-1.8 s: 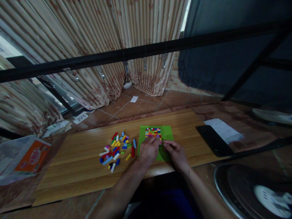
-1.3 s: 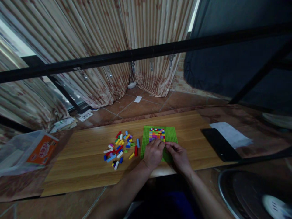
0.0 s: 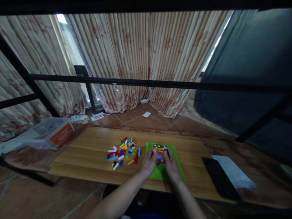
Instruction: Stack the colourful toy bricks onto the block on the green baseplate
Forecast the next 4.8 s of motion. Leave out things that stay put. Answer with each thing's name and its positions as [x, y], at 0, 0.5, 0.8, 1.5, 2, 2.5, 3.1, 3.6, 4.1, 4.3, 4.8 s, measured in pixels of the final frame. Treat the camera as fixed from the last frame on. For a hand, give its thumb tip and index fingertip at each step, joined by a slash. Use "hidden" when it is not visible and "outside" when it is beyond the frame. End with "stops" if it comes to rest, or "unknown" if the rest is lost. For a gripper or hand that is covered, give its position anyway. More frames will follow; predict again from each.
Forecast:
black smartphone: [220, 178] [220, 178] [220, 178] [220, 178] [220, 178] [220, 178] [217, 173] [205, 166] [191, 152] stops
green baseplate with colourful brick block: [162, 161] [158, 167] [157, 163] [157, 162] [157, 162] [159, 165] stops
left hand: [156, 152]/[155, 148] [144, 144]/[147, 142] [146, 143]/[150, 139] [150, 146]/[150, 142] [149, 145]/[150, 141] [158, 144]/[158, 139] [169, 152]/[165, 149] stops
right hand: [166, 152]/[166, 147] [165, 143]/[166, 140] [149, 143]/[152, 137] [150, 149]/[149, 146] [150, 147]/[150, 145] [170, 139]/[169, 137] [207, 168]/[228, 174] [198, 159]/[215, 165] [184, 150]/[198, 152] stops

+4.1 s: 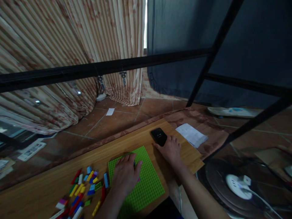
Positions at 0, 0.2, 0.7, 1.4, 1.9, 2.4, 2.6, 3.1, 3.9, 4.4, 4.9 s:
black smartphone: [161, 138] [161, 138] [161, 138] [164, 141] [164, 141] [164, 141] stops
left hand: [139, 161]/[136, 157] [140, 161]/[137, 157] [140, 162]/[137, 157] [139, 163]/[137, 158] [139, 163]/[137, 158] [139, 163]/[136, 157] [139, 163]/[136, 159] [138, 164]/[137, 158] [134, 164]/[138, 158] [136, 165]/[139, 161] unknown
right hand: [155, 143]/[167, 137] [157, 145]/[168, 137] [156, 143]/[168, 136] [164, 143]/[164, 139] [166, 134]/[168, 139] [173, 135]/[171, 139] [179, 140]/[175, 142] [139, 159]/[136, 157] [115, 174]/[112, 171] [118, 175]/[113, 173] [119, 175]/[114, 173]

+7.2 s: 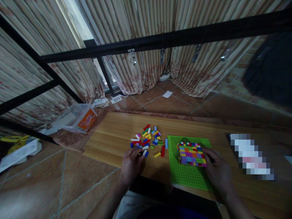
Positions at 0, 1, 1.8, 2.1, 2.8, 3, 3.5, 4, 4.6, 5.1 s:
small yellow brick: hidden hidden [181, 179] [181, 179] [181, 180] [181, 180] [203, 167] [201, 162] [199, 161] [199, 160]
small dark blue brick: [141, 153] [162, 165] [180, 175] [179, 175] [178, 177] [179, 177] [169, 163] stops
small black brick: [139, 155] [159, 164] [177, 176] [176, 176] [176, 177] [176, 176] [167, 163] stops
left hand: [142, 156]/[143, 151] [162, 167]/[158, 165] [182, 181]/[181, 182] [181, 181]/[182, 182] [179, 180]/[181, 182] [179, 179]/[181, 182] [172, 166]/[171, 168] stops
right hand: [203, 153]/[199, 150] [192, 171]/[188, 165] [185, 178]/[181, 174] [183, 180]/[178, 175] [185, 181]/[178, 177] [186, 183]/[179, 178] [205, 171]/[201, 167] [203, 165]/[200, 162] [203, 163]/[201, 163] [203, 162]/[202, 164]

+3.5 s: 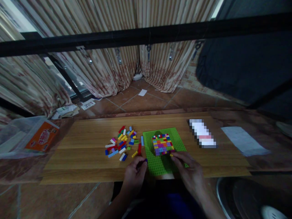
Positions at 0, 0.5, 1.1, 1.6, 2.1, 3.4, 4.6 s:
small yellow brick: [172, 155] [170, 151] [168, 151] [168, 150] hidden hidden hidden
small dark blue brick: [146, 160] [146, 161] [146, 161] [146, 161] [147, 161] [149, 150] [156, 160]
small black brick: [144, 161] [144, 162] [144, 162] [144, 162] [145, 162] [147, 150] [155, 161]
left hand: [147, 163]/[148, 164] [146, 163]/[147, 164] [146, 164]/[147, 164] [147, 164]/[148, 165] [147, 164]/[147, 165] [148, 152]/[149, 151] [155, 164]/[156, 163]
right hand: [173, 158]/[171, 155] [172, 153]/[170, 151] [171, 151]/[170, 151] [171, 151]/[171, 152] [169, 149]/[172, 143] [172, 151]/[172, 147] [160, 163]/[155, 158]

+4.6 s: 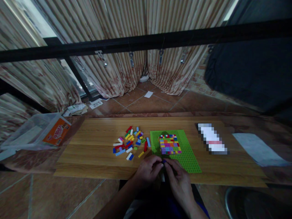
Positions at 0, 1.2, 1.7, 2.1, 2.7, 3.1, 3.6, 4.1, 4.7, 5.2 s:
small dark blue brick: [163, 161] [162, 161] [163, 161] [171, 157] [173, 151] [173, 151] [174, 151] [173, 151] hidden hidden
right hand: [167, 165]/[162, 159] [167, 163]/[162, 160] [167, 164]/[163, 160] [173, 162]/[169, 158] [177, 154]/[172, 151] [178, 155]/[172, 150] [178, 151]/[181, 144] [175, 149]/[178, 144] [176, 150]/[177, 145] [183, 155]/[181, 149]

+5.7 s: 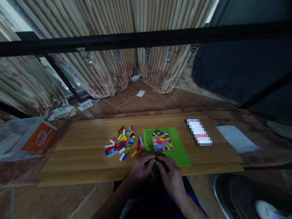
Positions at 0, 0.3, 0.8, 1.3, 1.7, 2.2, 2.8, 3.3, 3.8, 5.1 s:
small black brick: [156, 158] [157, 158] [162, 149] [163, 148] [162, 148] [162, 148] [162, 148] [162, 148] hidden hidden
left hand: [154, 160]/[157, 159] [154, 161]/[157, 158] [154, 161]/[156, 155] [154, 161]/[157, 156] [153, 161]/[157, 157] [153, 161]/[157, 158] [153, 161]/[157, 158] [153, 161]/[157, 158] [153, 160]/[156, 156] [128, 149]/[131, 146]
right hand: [157, 163]/[156, 158] [160, 161]/[158, 158] [165, 152]/[162, 148] [166, 151]/[162, 148] [167, 151]/[162, 147] [164, 150]/[163, 146] [163, 146]/[166, 144] [163, 146]/[167, 144] [172, 146]/[171, 141] [169, 149]/[169, 143]

